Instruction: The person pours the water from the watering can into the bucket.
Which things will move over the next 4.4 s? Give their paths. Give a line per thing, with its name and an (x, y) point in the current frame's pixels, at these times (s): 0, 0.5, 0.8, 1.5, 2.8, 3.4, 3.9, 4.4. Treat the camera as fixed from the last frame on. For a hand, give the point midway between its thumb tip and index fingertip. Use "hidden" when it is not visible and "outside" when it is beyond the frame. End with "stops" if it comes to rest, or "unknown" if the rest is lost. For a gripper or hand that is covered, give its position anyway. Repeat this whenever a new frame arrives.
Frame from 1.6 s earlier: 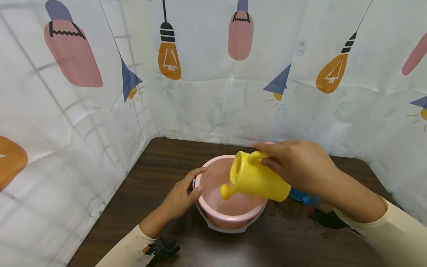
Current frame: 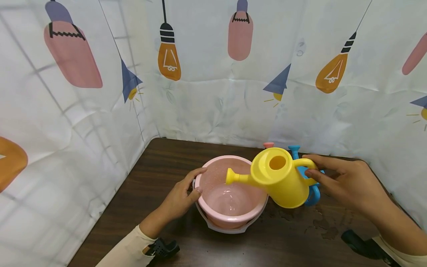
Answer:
yellow watering can: (282, 179) (285, 182) (287, 183) (293, 182) (333, 168) (350, 166) (361, 167) (354, 172)
right hand: (302, 167) (311, 170) (313, 172) (321, 173) (367, 167) (380, 170) (391, 175) (380, 186)

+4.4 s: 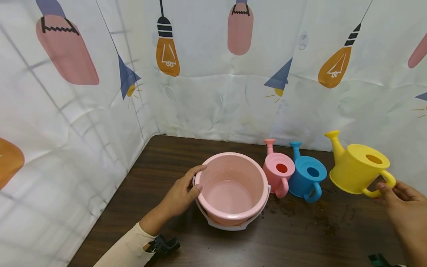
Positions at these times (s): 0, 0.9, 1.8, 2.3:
yellow watering can: (357, 169) (343, 176) (338, 180) (337, 181)
right hand: (384, 183) (364, 193) (353, 196) (351, 199)

